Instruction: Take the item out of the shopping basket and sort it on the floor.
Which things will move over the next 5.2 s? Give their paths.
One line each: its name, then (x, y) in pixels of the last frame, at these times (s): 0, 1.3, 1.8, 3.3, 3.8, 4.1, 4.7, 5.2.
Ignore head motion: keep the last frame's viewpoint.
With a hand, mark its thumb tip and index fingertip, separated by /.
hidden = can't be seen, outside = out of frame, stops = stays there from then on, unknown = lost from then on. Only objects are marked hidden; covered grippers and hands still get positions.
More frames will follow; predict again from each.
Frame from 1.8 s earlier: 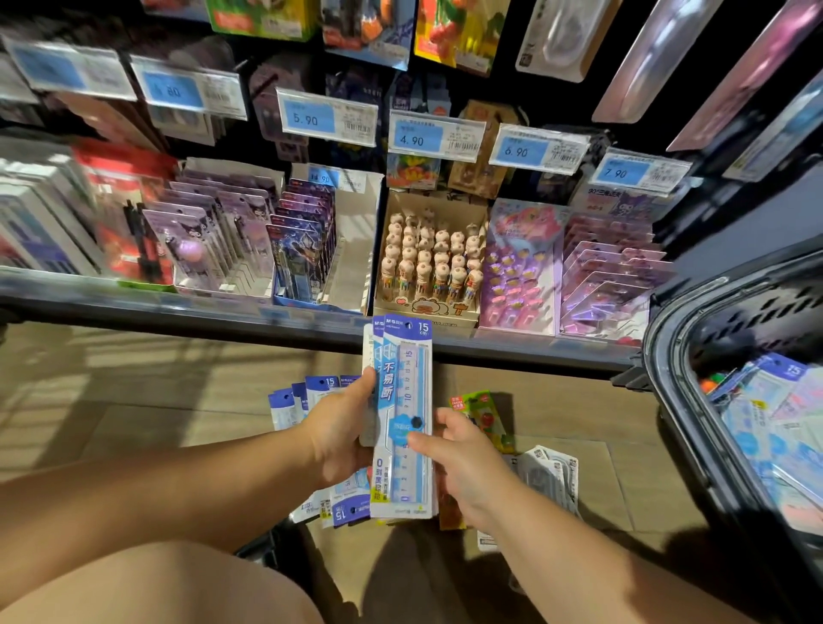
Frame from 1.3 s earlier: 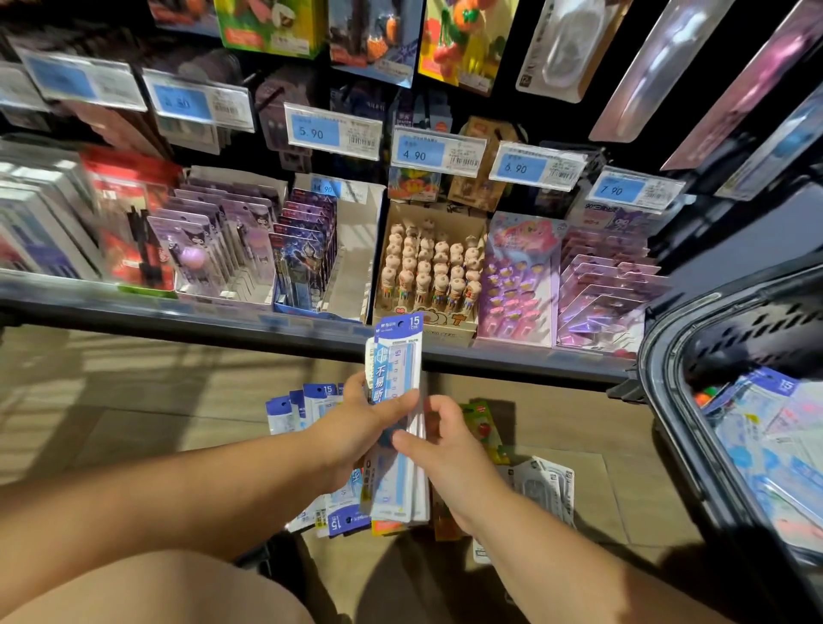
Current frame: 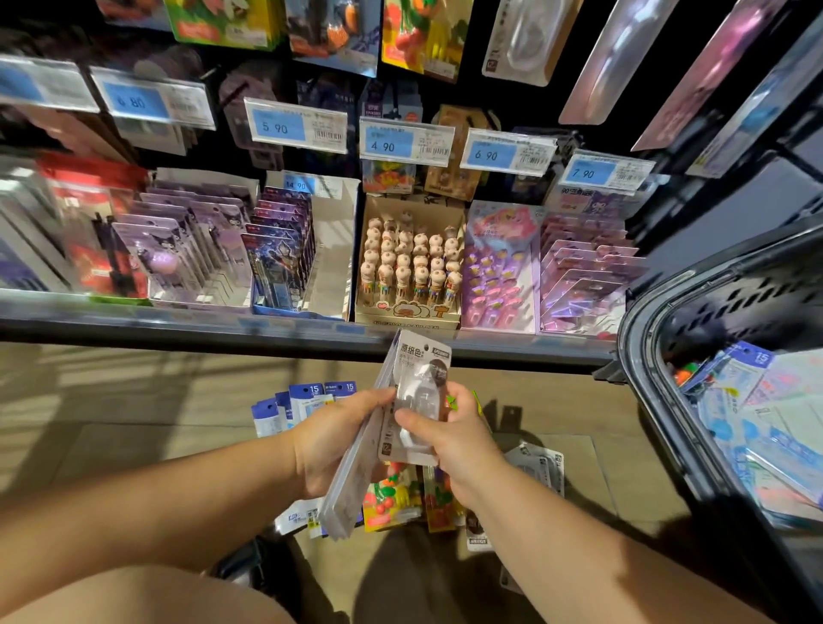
stack of blue ruler packs: (361, 437) (371, 445) (333, 440) (330, 411) stops
white correction tape pack: (417, 398) (516, 498) stops
black shopping basket: (752, 399) (752, 399) (752, 399) outside outside outside outside outside
fruit eraser pack: (685, 374) (685, 374) (685, 374) hidden hidden hidden (702, 391) (745, 389)
fruit eraser pack with blue back: hidden hidden hidden hidden hidden hidden (741, 376) (811, 379)
bunch of blue ruler packs: (733, 401) (733, 401) (733, 401) (733, 401) (733, 401) (733, 401) (796, 452) (778, 468)
left hand: (392, 389)/(419, 414) (409, 424)/(372, 420) (359, 420)/(339, 426) (681, 379)/(626, 313) (705, 380)/(640, 319) (710, 383)/(643, 317) (694, 383)/(639, 318) (681, 379)/(638, 316)
right hand: (391, 413)/(424, 382) (388, 441)/(384, 447) (346, 449)/(347, 440) (806, 413)/(817, 431) (666, 370)/(761, 366) (686, 363)/(772, 382) (707, 399)/(734, 401) (781, 408)/(811, 393)

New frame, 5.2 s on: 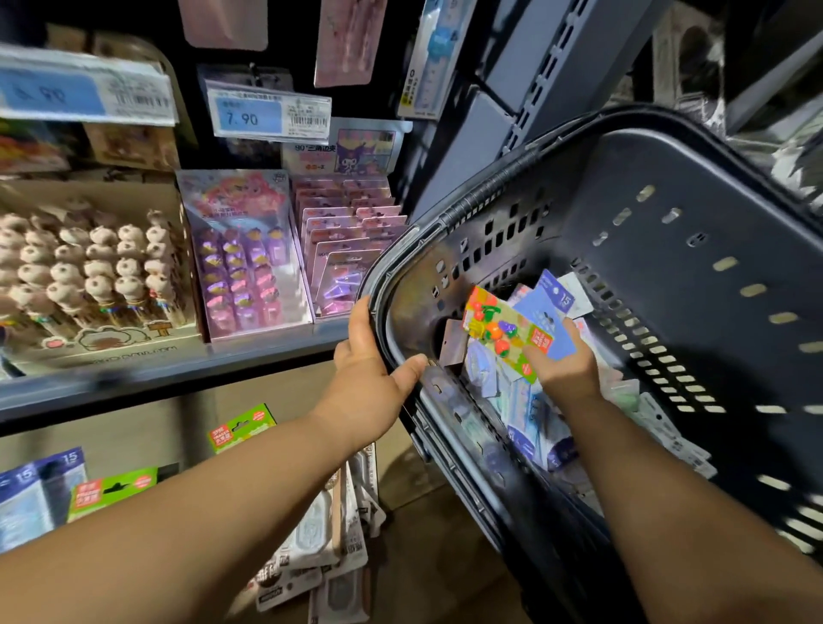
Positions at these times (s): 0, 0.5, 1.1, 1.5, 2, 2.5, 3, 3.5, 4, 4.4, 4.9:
black shopping basket: (617, 367) (759, 434) outside stops
fruit eraser pack: (505, 332) (593, 224) (93, 137) outside outside outside (97, 492) (69, 611) outside stops
fruit eraser pack with blue back: (545, 313) (739, 194) hidden hidden hidden hidden hidden hidden hidden outside hidden
bunch of blue ruler packs: (530, 405) (570, 393) (116, 608) outside outside outside outside outside outside outside outside
left hand: (417, 354)/(370, 290) (494, 353)/(400, 256) (89, 313)/(218, 351) outside outside outside outside outside outside outside outside
right hand: (527, 347)/(549, 324) (627, 247)/(638, 219) (304, 249)/(293, 213) outside outside (14, 422)/(48, 426) (219, 464)/(217, 472) (166, 549)/(210, 504) (41, 459)/(56, 436) (126, 424)/(119, 406) (18, 440)/(75, 442)

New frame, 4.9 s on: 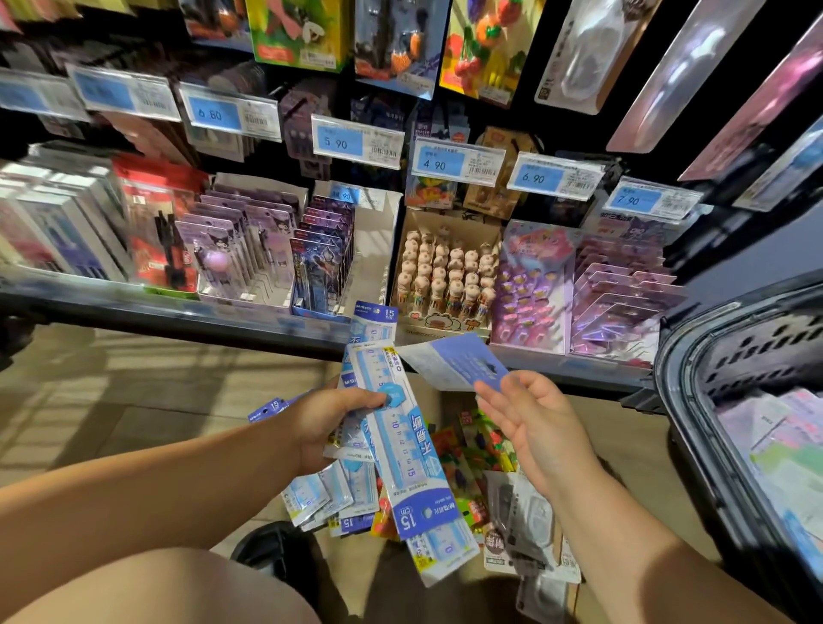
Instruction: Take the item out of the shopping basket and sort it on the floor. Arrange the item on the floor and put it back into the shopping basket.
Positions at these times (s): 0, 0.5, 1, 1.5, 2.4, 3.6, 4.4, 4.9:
black shopping basket: (761, 444) (761, 444) (761, 444) (761, 444) (761, 444) (761, 444) outside outside
fruit eraser pack with blue back: (454, 365) (446, 396) (458, 444) (369, 475) stops
bunch of blue ruler packs: (401, 437) (403, 445) (391, 442) (392, 428) (393, 398) (337, 463) hidden hidden
left hand: (391, 408)/(392, 396) (393, 404)/(401, 387) (385, 410)/(384, 400) (387, 398)/(389, 388) (381, 393)/(392, 388) (376, 400)/(360, 409) (749, 440)/(678, 404) (741, 447)/(679, 389)
right hand: (499, 367)/(498, 381) (467, 416)/(486, 386) (477, 458)/(488, 442) (381, 502)/(417, 439) (416, 408)/(409, 405) (434, 406)/(428, 413) outside outside

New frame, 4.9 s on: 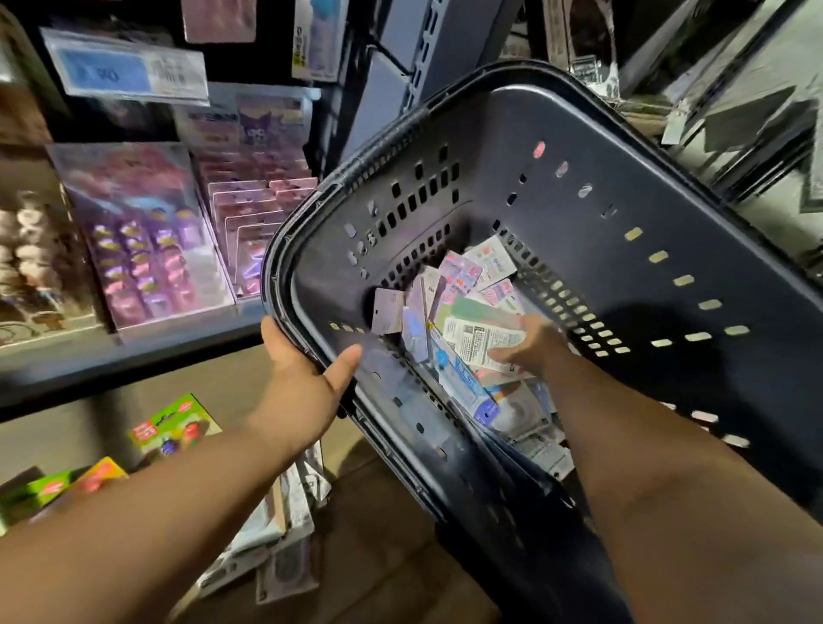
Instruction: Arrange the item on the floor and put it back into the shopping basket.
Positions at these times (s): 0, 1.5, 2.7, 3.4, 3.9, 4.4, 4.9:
black shopping basket: (547, 335) (504, 328) (543, 342) (445, 305) stops
white correction tape pack: (486, 345) hidden (478, 302) (439, 283) outside outside outside
pink and green correction tape pack: hidden hidden hidden (440, 416) outside outside outside
teal correction tape pack: (486, 316) (448, 336) (499, 284) (286, 306) outside outside outside
blue and lime correction tape pack: hidden hidden (455, 271) (265, 83) outside outside outside
left hand: (350, 346)/(292, 309) (355, 353)/(275, 308) (358, 354)/(284, 315) (322, 203)/(336, 183) outside outside outside
right hand: (477, 353)/(509, 335) (452, 380)/(461, 295) (485, 322)/(509, 263) (392, 226)/(358, 199) outside outside outside

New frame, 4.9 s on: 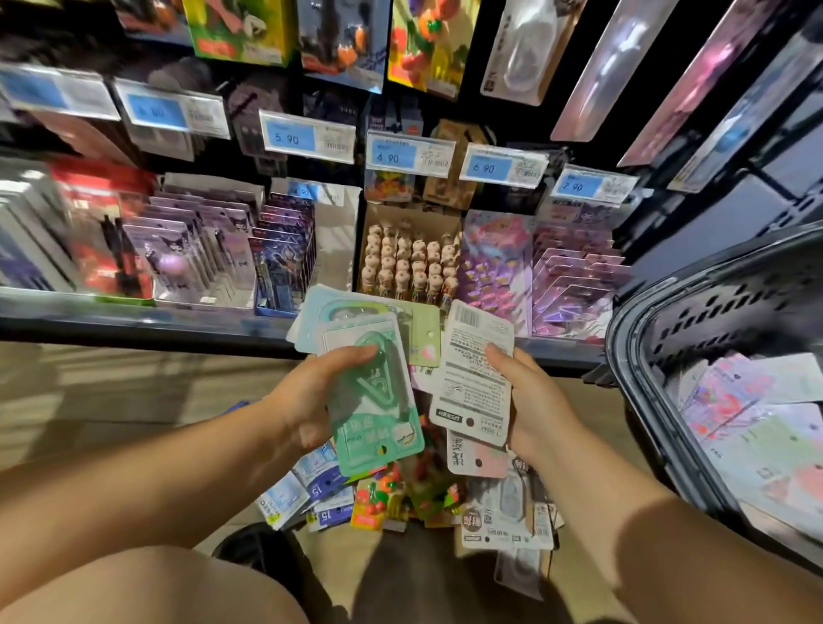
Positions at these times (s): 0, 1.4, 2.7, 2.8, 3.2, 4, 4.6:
white correction tape pack: (473, 373) (436, 362) (543, 401) (539, 410) (569, 510) (504, 513) (504, 513)
pink and green correction tape pack: (476, 444) (446, 438) (433, 410) (433, 414) (420, 426) (439, 448) (456, 425)
teal correction tape pack: (370, 392) (385, 449) (375, 445) (373, 448) (364, 458) (378, 470) (377, 461)
blue and lime correction tape pack: (366, 322) (369, 356) (363, 359) (363, 362) (359, 372) (382, 387) (379, 379)
white pen pack: (309, 322) hidden hidden hidden hidden hidden (436, 469)
left hand: (379, 355)/(388, 347) (421, 398)/(420, 389) (406, 389)/(409, 382) (406, 393)/(410, 387) (397, 408)/(403, 404) (426, 436)/(418, 426) (402, 419)/(406, 412)
right hand: (481, 348)/(471, 341) (467, 344)/(449, 337) (529, 365)/(498, 378) (536, 383)/(497, 384) (538, 501)/(529, 491) (500, 435)/(503, 433) (448, 452)/(460, 430)

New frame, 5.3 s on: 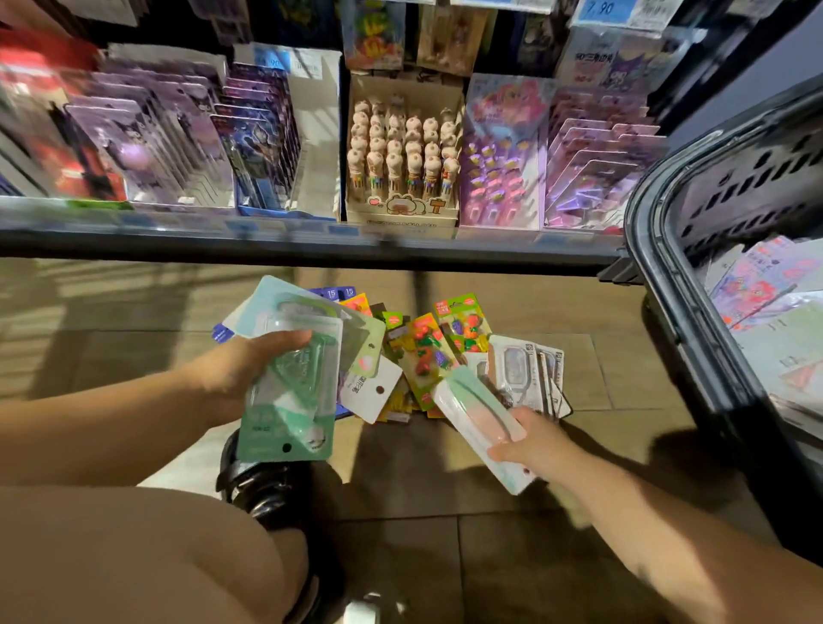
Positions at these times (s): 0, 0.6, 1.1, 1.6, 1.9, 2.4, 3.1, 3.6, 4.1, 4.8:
pink and green correction tape pack: (486, 428) (474, 472) (414, 317) (397, 290) (412, 275) (457, 267) (415, 268) (402, 276) (448, 272) (471, 256)
teal correction tape pack: (292, 383) (276, 414) (288, 395) (303, 397) (315, 393) (316, 360) (325, 356) (312, 364) (308, 367) (290, 364)
blue and lime correction tape pack: (315, 322) (309, 343) (312, 326) (324, 304) (352, 289) (404, 280) (348, 294) (333, 305) (334, 309) (315, 307)
white pen pack: (363, 382) (352, 413) (367, 395) (395, 398) (403, 380) (381, 326) (253, 252) (244, 249) (386, 287) (383, 272)
left hand: (314, 347)/(327, 335) (297, 396)/(322, 356) (310, 360)/(330, 345) (316, 360)/(356, 348) (331, 347)/(360, 334) (329, 305)/(339, 294) (302, 266)/(326, 264) (312, 280)/(326, 264) (319, 292)/(328, 274) (286, 281)/(316, 274)
right hand: (485, 452)/(494, 424) (477, 496)/(481, 466) (406, 331)/(417, 304) (394, 327)/(405, 302) (403, 313)/(413, 297) (438, 303)/(447, 273) (398, 317)/(402, 292) (383, 315)/(394, 297) (427, 293)/(431, 281) (448, 302)/(451, 277)

